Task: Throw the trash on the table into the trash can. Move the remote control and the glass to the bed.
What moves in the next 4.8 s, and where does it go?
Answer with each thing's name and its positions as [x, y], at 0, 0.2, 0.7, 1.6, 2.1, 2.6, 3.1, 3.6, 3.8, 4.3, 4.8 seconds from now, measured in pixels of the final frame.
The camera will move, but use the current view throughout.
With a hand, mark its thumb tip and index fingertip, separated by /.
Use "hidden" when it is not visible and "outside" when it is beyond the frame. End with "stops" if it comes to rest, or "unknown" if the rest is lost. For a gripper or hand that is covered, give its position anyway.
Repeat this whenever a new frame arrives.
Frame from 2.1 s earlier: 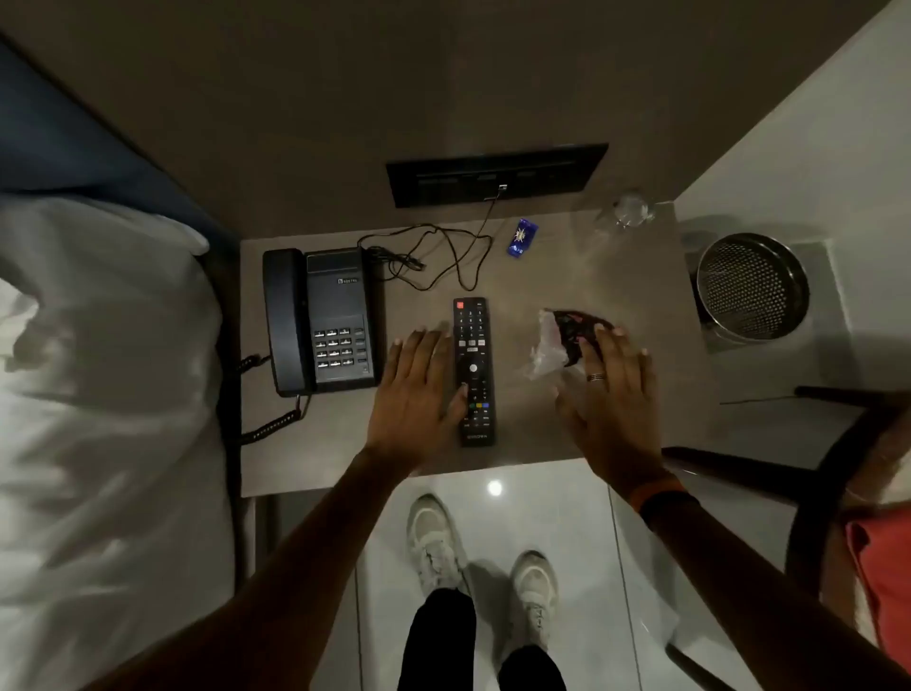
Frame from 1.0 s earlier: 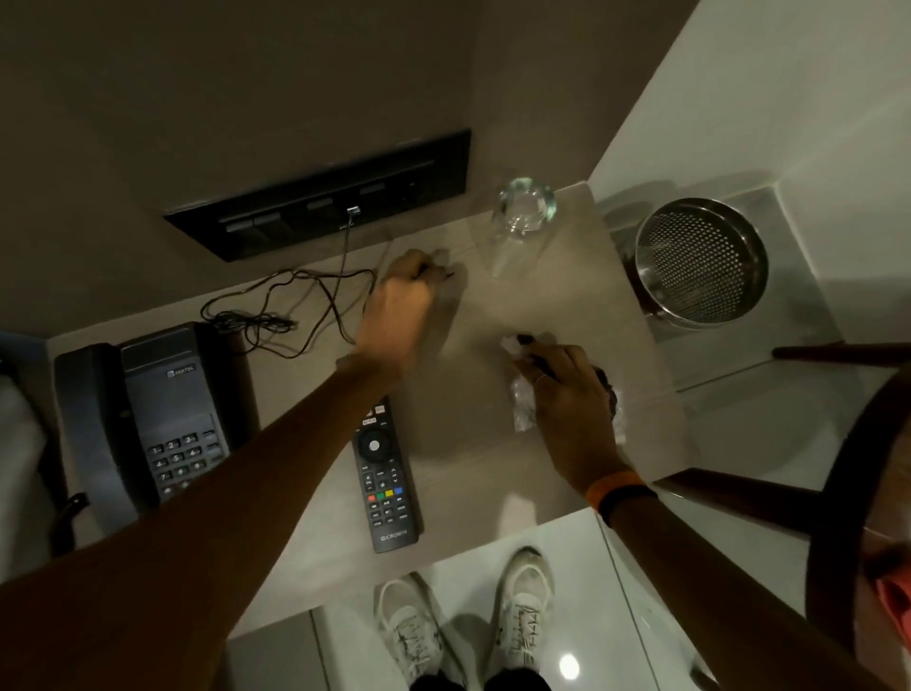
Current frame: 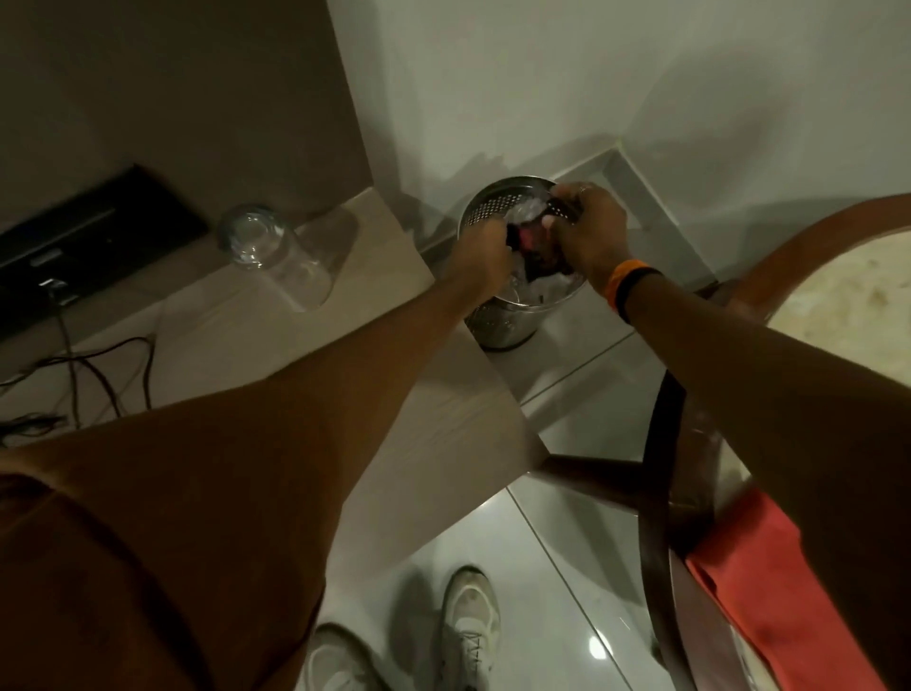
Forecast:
crumpled black and clear plastic wrapper: [538, 249] [524, 282] hidden hidden hidden hidden hidden hidden hidden hidden hidden
black remote control: [171, 541] [171, 541] [171, 541] [168, 499] [159, 499] outside hidden hidden outside outside outside
clear drinking glass: [273, 256] [273, 256] [273, 256] [273, 244] [270, 244] outside hidden hidden hidden hidden hidden
left hand: [501, 249]/[500, 240] [502, 264]/[498, 231] [375, 411]/[352, 347] [195, 532]/[123, 504] [181, 533]/[109, 509] outside unknown
right hand: [551, 219]/[557, 195] [550, 230]/[555, 204] [451, 331]/[453, 311] [258, 306]/[313, 257] [237, 282]/[293, 236] outside unknown

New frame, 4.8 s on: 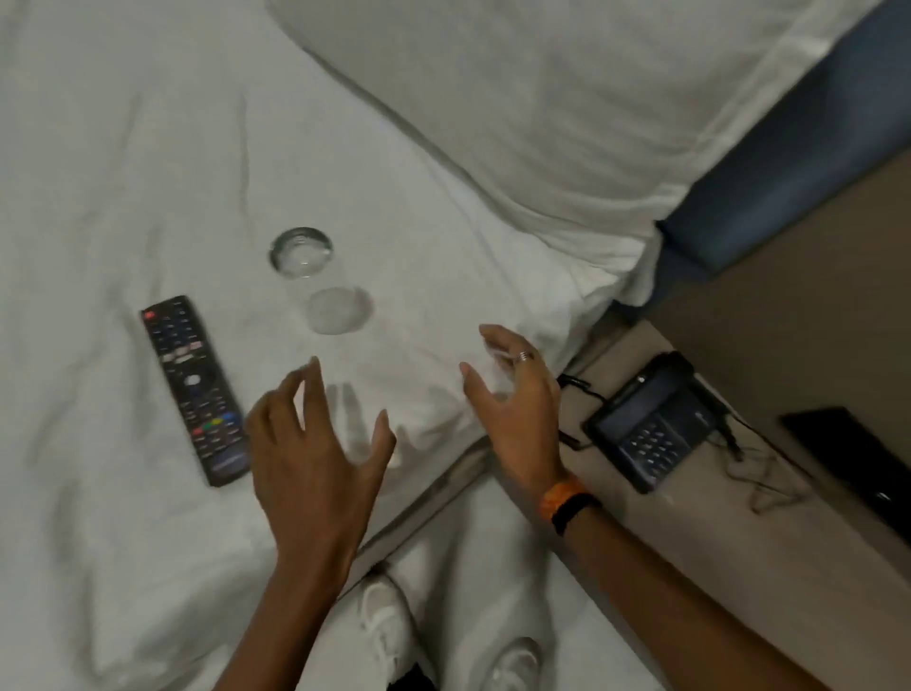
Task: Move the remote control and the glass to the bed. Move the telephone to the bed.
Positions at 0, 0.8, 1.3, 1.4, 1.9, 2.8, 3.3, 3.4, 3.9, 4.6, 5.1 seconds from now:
black corded telephone: [655, 422] [655, 422] [655, 422] [655, 422] [658, 425] [630, 327] [490, 248] [474, 250] [426, 235] [392, 230] [392, 230]
thin black telephone cable: [743, 459] [743, 459] [743, 459] [743, 459] [743, 459] [743, 459] [743, 459] [743, 459] [743, 459] [743, 459] [709, 396]
left hand: [392, 416]/[325, 368] [660, 499]/[673, 437] [683, 462]/[674, 405] [674, 441]/[666, 383] [674, 442]/[658, 379] [708, 360]/[624, 272] [551, 265]/[469, 210] [527, 257]/[454, 213] [472, 234]/[430, 218] [598, 368]/[583, 308] [647, 445]/[685, 397]
right hand: [478, 372]/[495, 335] [747, 558]/[776, 536] [724, 538]/[748, 518] [717, 494]/[737, 481] [698, 456]/[714, 452] [734, 325]/[745, 288] [565, 213]/[556, 183] [542, 210]/[532, 185] [491, 207]/[478, 188] [679, 428]/[674, 408] [692, 450]/[708, 423]

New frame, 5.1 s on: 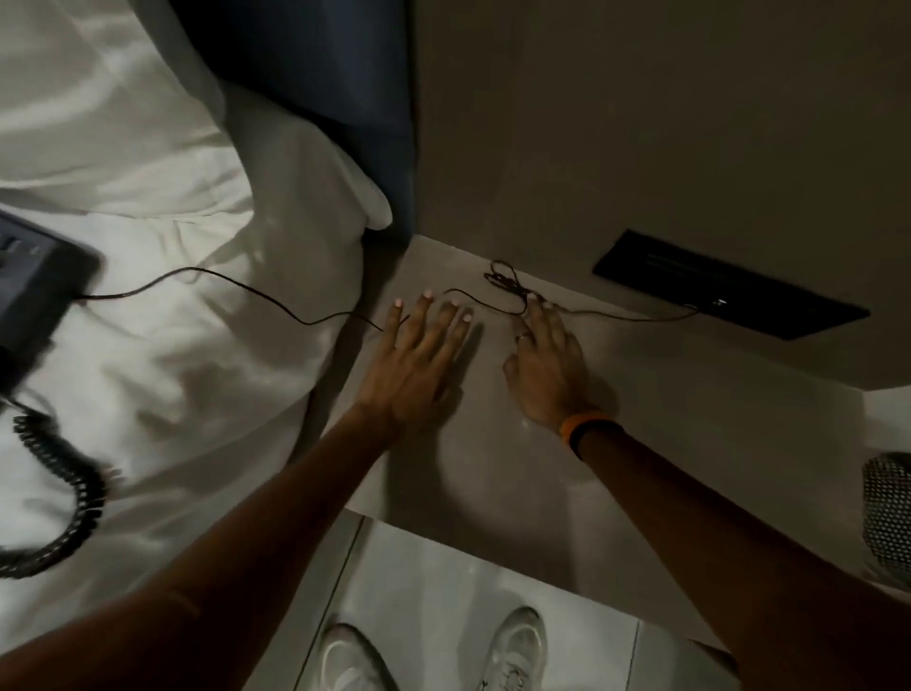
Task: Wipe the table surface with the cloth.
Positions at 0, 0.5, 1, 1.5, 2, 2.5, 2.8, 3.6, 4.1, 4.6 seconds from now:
thin black telephone cable: [508, 285] [506, 276] [523, 337] stops
red cleaning cloth: hidden hidden outside outside outside outside outside [560, 470] [451, 431] [425, 446]
left hand: [458, 384]/[463, 309] [448, 313]/[447, 257] [547, 452]/[538, 387] outside/[879, 648] outside outside outside [590, 533]/[584, 484] [379, 493]/[364, 442] [352, 517]/[333, 466]
right hand: [514, 358]/[520, 317] [531, 331]/[526, 288] [579, 448]/[593, 391] outside outside outside outside [602, 538]/[600, 503] [390, 459]/[401, 406] [352, 491]/[343, 430]

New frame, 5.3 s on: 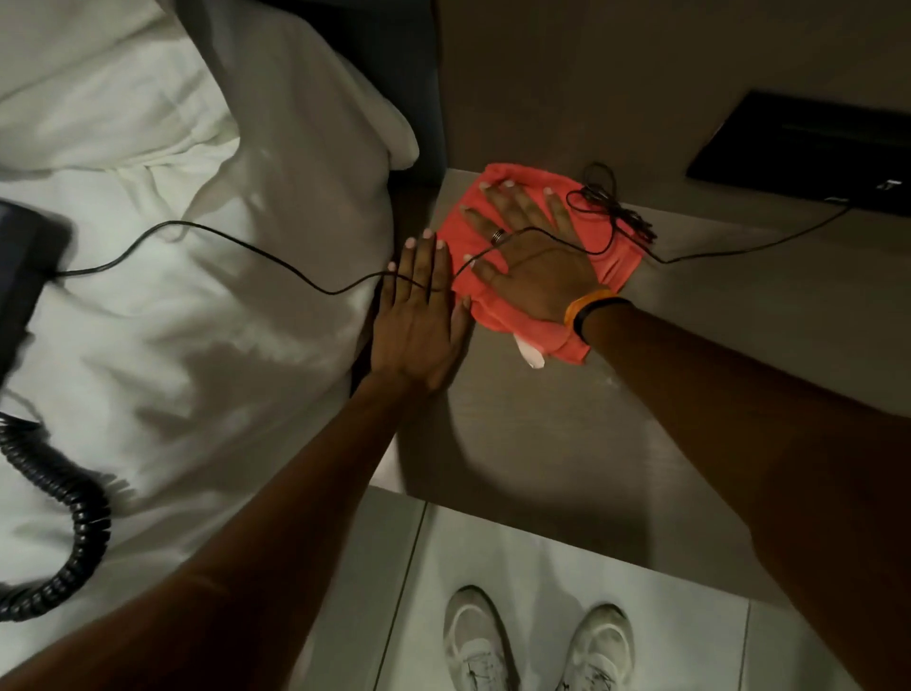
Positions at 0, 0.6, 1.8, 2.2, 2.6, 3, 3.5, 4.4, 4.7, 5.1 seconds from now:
red cleaning cloth: [541, 261] [569, 338] [670, 316] [696, 425] [722, 514] [773, 351] [827, 406] outside outside outside
left hand: [458, 298]/[432, 247] [495, 399]/[463, 345] [601, 318]/[582, 266] [641, 449]/[619, 385] [673, 548]/[651, 478] [744, 338]/[721, 282] [819, 389]/[792, 328] [910, 464]/[892, 401] outside/[905, 289] outside
right hand: [475, 261]/[473, 210] [508, 347]/[519, 289] [637, 292]/[646, 244] [666, 410]/[691, 350] [700, 504]/[724, 441] [761, 324]/[778, 271] [836, 384]/[851, 334] outside outside outside

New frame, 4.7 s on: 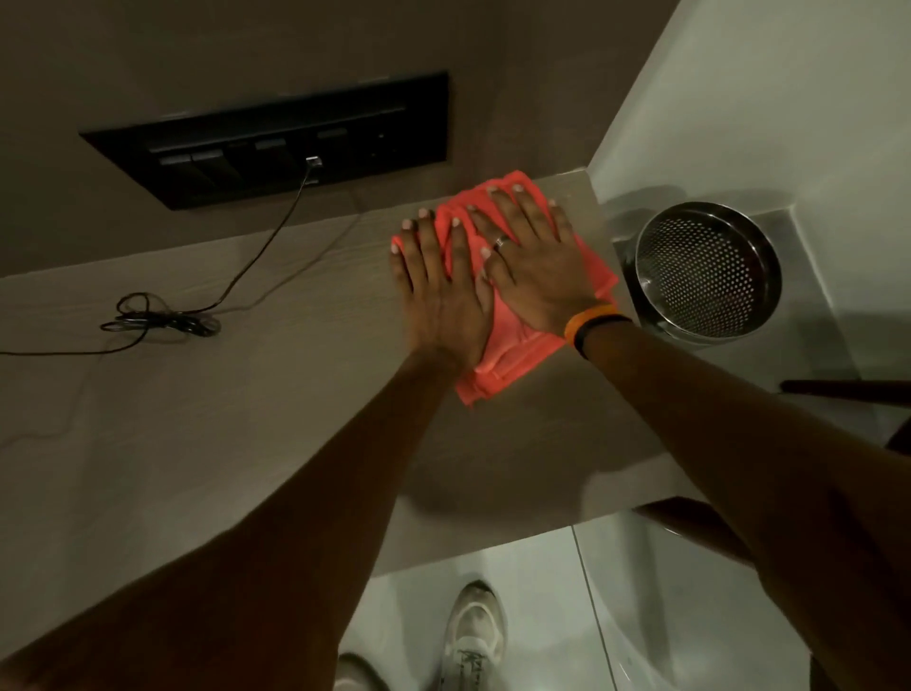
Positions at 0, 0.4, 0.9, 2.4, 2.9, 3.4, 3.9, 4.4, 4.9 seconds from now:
red cleaning cloth: [501, 282] [568, 268] [577, 324] [379, 533] [316, 579] hidden outside outside outside
left hand: [479, 268]/[448, 225] [570, 240]/[555, 193] [585, 319]/[566, 263] [372, 547]/[349, 484] [304, 626]/[295, 581] outside outside outside outside
right hand: [495, 255]/[485, 209] [586, 243]/[588, 206] [599, 321]/[615, 270] [396, 537]/[405, 472] [344, 597]/[321, 569] outside outside outside outside

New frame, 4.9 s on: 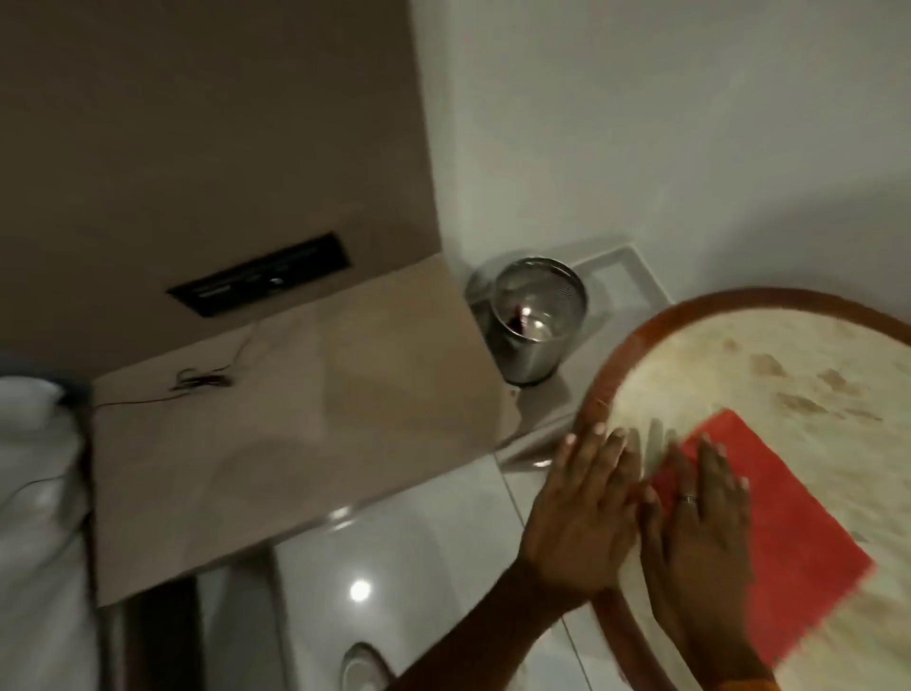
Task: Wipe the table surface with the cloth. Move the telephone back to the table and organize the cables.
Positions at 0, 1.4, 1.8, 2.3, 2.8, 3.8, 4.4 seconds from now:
black corded telephone: hidden outside outside outside [51, 447] [110, 428] [92, 414]
left hand: [609, 493]/[601, 442] outside outside outside outside/[43, 448] [62, 418]/[101, 429] [67, 406]/[78, 409]
right hand: [640, 485]/[661, 439] outside outside outside [156, 423]/[160, 423] [163, 426]/[178, 414] [183, 391]/[173, 378]

